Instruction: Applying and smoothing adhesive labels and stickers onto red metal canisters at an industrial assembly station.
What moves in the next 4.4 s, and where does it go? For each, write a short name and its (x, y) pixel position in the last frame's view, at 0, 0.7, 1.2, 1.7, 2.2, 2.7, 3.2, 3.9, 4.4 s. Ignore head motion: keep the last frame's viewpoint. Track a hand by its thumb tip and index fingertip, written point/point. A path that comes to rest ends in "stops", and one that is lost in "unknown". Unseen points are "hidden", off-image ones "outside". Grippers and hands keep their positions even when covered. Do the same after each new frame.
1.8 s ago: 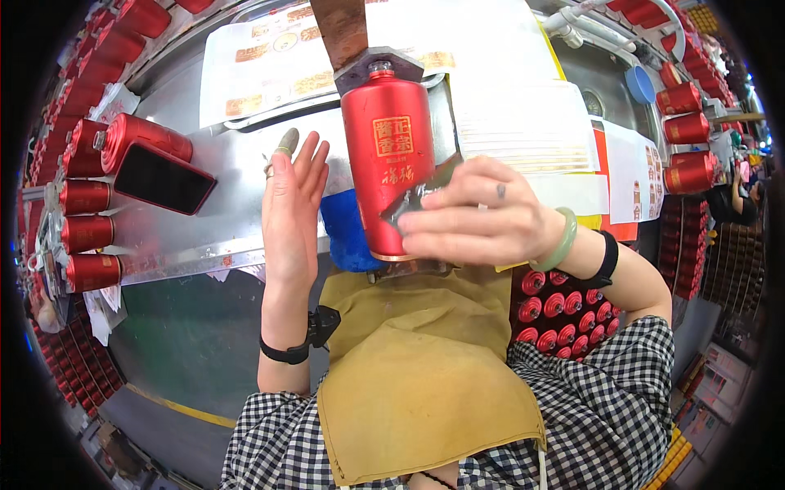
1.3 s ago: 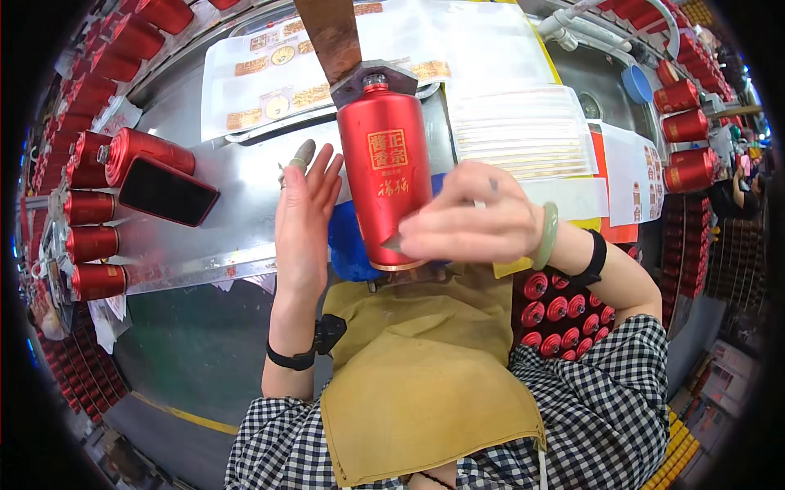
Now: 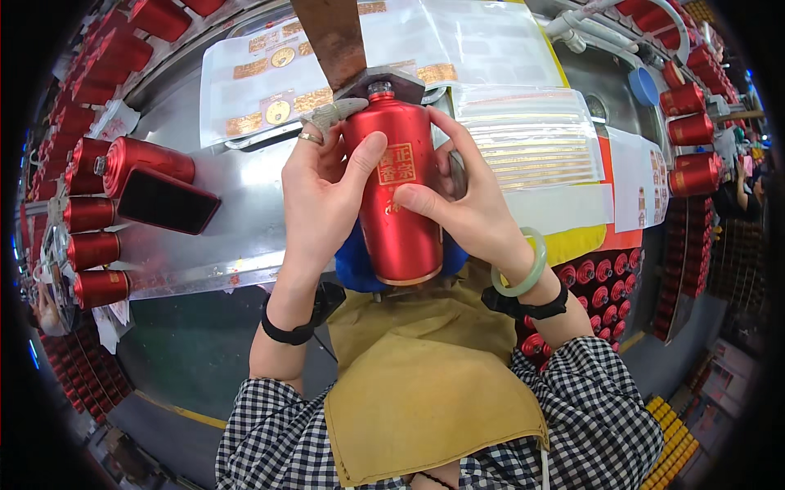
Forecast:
red metal canister: (395, 190) (390, 155) (385, 187) (234, 259) (102, 203) (92, 203) stops
red metal canister: hidden hidden hidden hidden hidden hidden outside outside (353, 227)
dark flat scraper card: (456, 174) hidden hidden (548, 53) (622, 171) (613, 187) (549, 177) (549, 233) (423, 296)
left hand: (380, 136)/(361, 111) (282, 185)/(336, 153) (286, 184)/(351, 148) (196, 325)/(201, 207) (105, 183)/(91, 212) (68, 184)/(62, 214) outside outside (284, 147)/(311, 133)
right hand: (395, 199)/(429, 120) (378, 227)/(377, 218) (415, 92)/(385, 72) (567, 61)/(576, 33) (635, 173)/(641, 152) (621, 191)/(627, 171) (529, 181)/(533, 160) (516, 221)/(525, 193) (383, 311)/(393, 201)

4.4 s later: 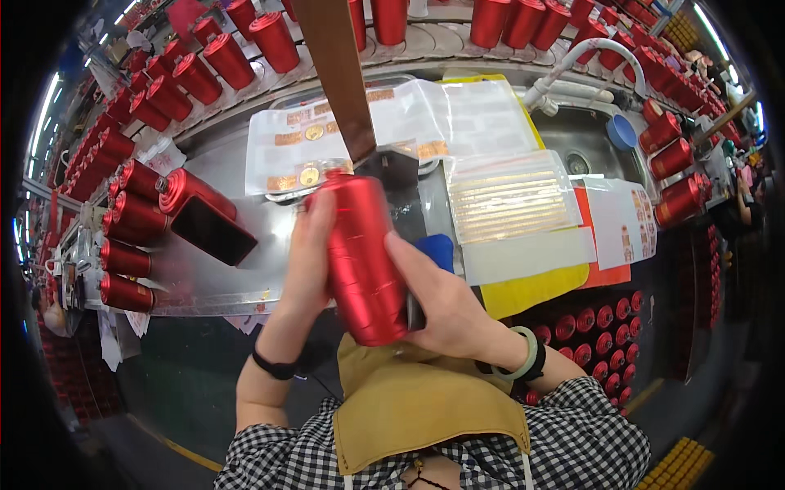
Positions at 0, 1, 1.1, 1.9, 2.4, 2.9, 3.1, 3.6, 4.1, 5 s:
red metal canister: (364, 257) (394, 238) (397, 237) (393, 238) (394, 238) (397, 234) stops
dark flat scraper card: (416, 312) (504, 168) (507, 153) hidden hidden (485, 286) (462, 303) (461, 296) stops
thin gold strip sticker: hidden hidden hidden (479, 185) (487, 194) (442, 286) (412, 307) (413, 300) (410, 300) (420, 298)
left hand: (319, 195)/(337, 190) (416, 253)/(362, 199) (419, 254)/(360, 199) (411, 249)/(372, 208) (417, 304)/(352, 228) (418, 298)/(374, 240) (411, 295)/(363, 240) (399, 300)/(363, 248) (389, 297)/(358, 250) (404, 301)/(397, 285)
right hand: (385, 331)/(392, 235) (484, 170)/(488, 168) (490, 155)/(493, 155) (473, 182)/(485, 178) (502, 186)/(499, 185) (453, 285)/(450, 278) (428, 303)/(429, 291) (428, 297)/(435, 286) stops

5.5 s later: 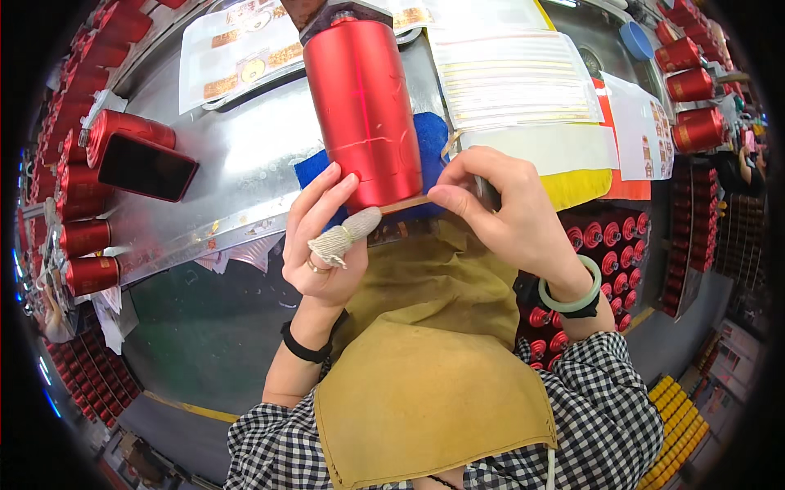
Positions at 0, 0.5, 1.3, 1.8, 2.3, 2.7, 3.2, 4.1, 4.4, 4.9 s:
dark flat scraper card: (483, 192) (486, 189) (484, 188) (481, 189) (479, 189) (473, 189) (471, 190) (469, 189) stops
left hand: (369, 204)/(359, 189) (368, 199)/(346, 183) (364, 203)/(346, 185) (367, 203)/(345, 185) (367, 201)/(342, 183) (373, 203)/(344, 177) (376, 200)/(364, 189) (368, 202)/(347, 184) (376, 203)/(359, 184) (383, 201)/(370, 189)
right hand: (437, 195)/(449, 191) (440, 190)/(456, 191) (435, 188)/(451, 186) (431, 190)/(447, 187) (430, 190)/(445, 190) (425, 192)/(441, 190) (424, 194)/(440, 193) (421, 192)/(438, 192) (420, 192)/(438, 192) (416, 196)/(433, 195)

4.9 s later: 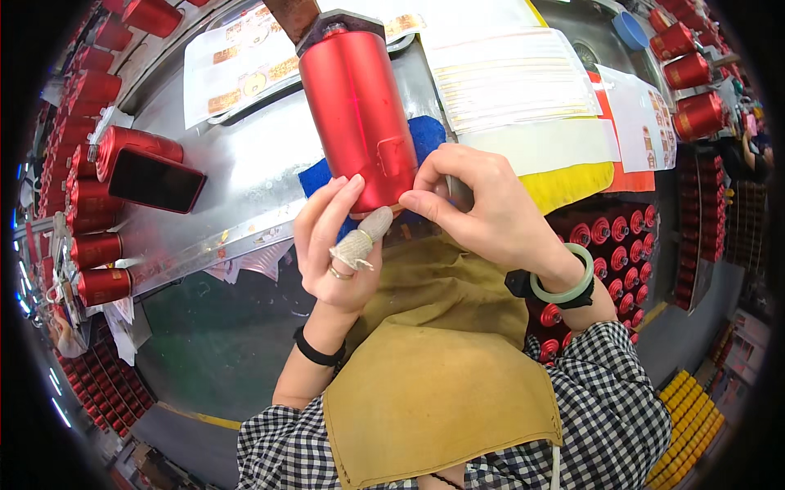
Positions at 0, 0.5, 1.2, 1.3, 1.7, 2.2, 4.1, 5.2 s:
dark flat scraper card: (457, 192) (476, 181) (446, 202) (450, 200) (447, 185) (427, 202) (420, 206) (401, 227)
thin gold strip sticker: (394, 208) (399, 206) (396, 206) (400, 205) (391, 206) (383, 207) stops
left hand: (381, 206)/(366, 195) (366, 208)/(348, 193) (366, 214)/(355, 186) (369, 211)/(354, 184) (377, 213)/(332, 179) (378, 195)/(340, 144) (377, 199)/(333, 153) (361, 201)/(321, 159)
right hand: (411, 199)/(428, 197) (462, 178)/(455, 167) (435, 186)/(440, 171) (439, 181)/(444, 166) (464, 180)/(456, 165) (442, 241)/(426, 217) (439, 221)/(423, 216) (442, 225)/(418, 229)

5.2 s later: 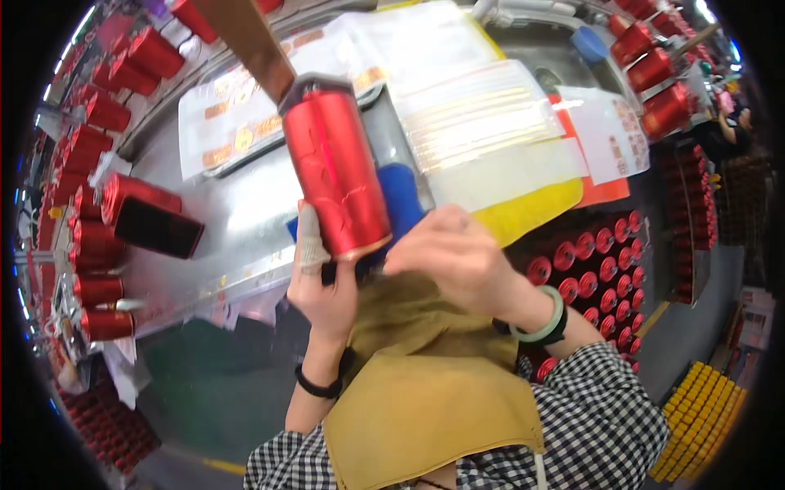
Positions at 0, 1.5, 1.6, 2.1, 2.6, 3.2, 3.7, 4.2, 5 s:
dark flat scraper card: (383, 263) (627, 203) (628, 203) (628, 198) hidden hidden hidden (426, 105) (378, 110)
gold character decal label: hidden (611, 157) (610, 158) (612, 159) (601, 118) (553, 84) (544, 75) (341, 139) (334, 155)
left hand: (347, 244)/(309, 208) (344, 246)/(324, 210) (343, 247)/(323, 210) (349, 248)/(326, 211) (347, 251)/(322, 215) (342, 257)/(326, 224) (359, 250)/(303, 202) (389, 265)/(296, 179) (345, 175)/(299, 145)
right hand: (420, 259)/(398, 264) (618, 167)/(622, 183) (616, 169)/(621, 183) (619, 171)/(623, 185) (602, 110)/(604, 113) (561, 65)/(571, 70) (535, 54)/(538, 52) (368, 129)/(350, 96) (337, 127)/(326, 112)

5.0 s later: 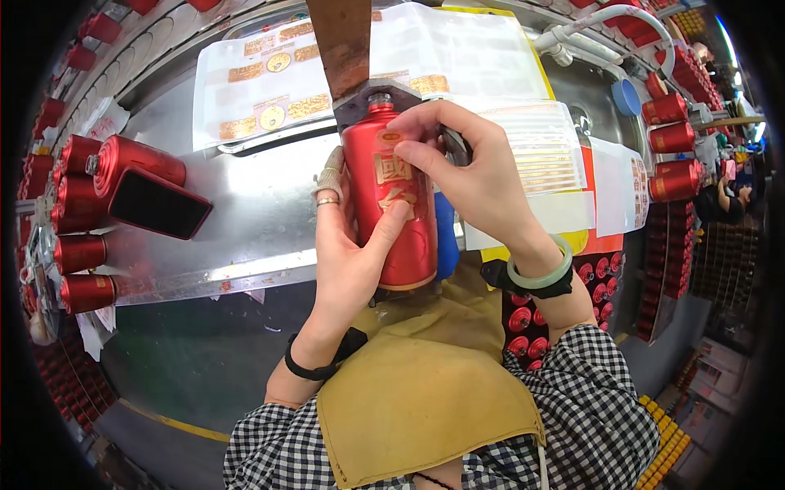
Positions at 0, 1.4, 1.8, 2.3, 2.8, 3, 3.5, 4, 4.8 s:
dark flat scraper card: (455, 146) (464, 143) (462, 186) (458, 191) (455, 196) (454, 195) (451, 193) (453, 194) (463, 191)
left hand: (404, 201)/(348, 147) (361, 188)/(350, 149) (382, 199)/(347, 148) (369, 194)/(343, 153) (382, 204)/(344, 151) (380, 203)/(348, 152) (338, 190)/(350, 158) (346, 190)/(349, 156) (399, 204)/(348, 148)
right hand: (407, 149)/(398, 129) (410, 148)/(406, 117) (407, 190)/(425, 129) (400, 200)/(423, 130) (395, 216)/(423, 131) (393, 216)/(422, 131) (385, 217)/(424, 135) (388, 216)/(424, 134) (421, 178)/(423, 133)

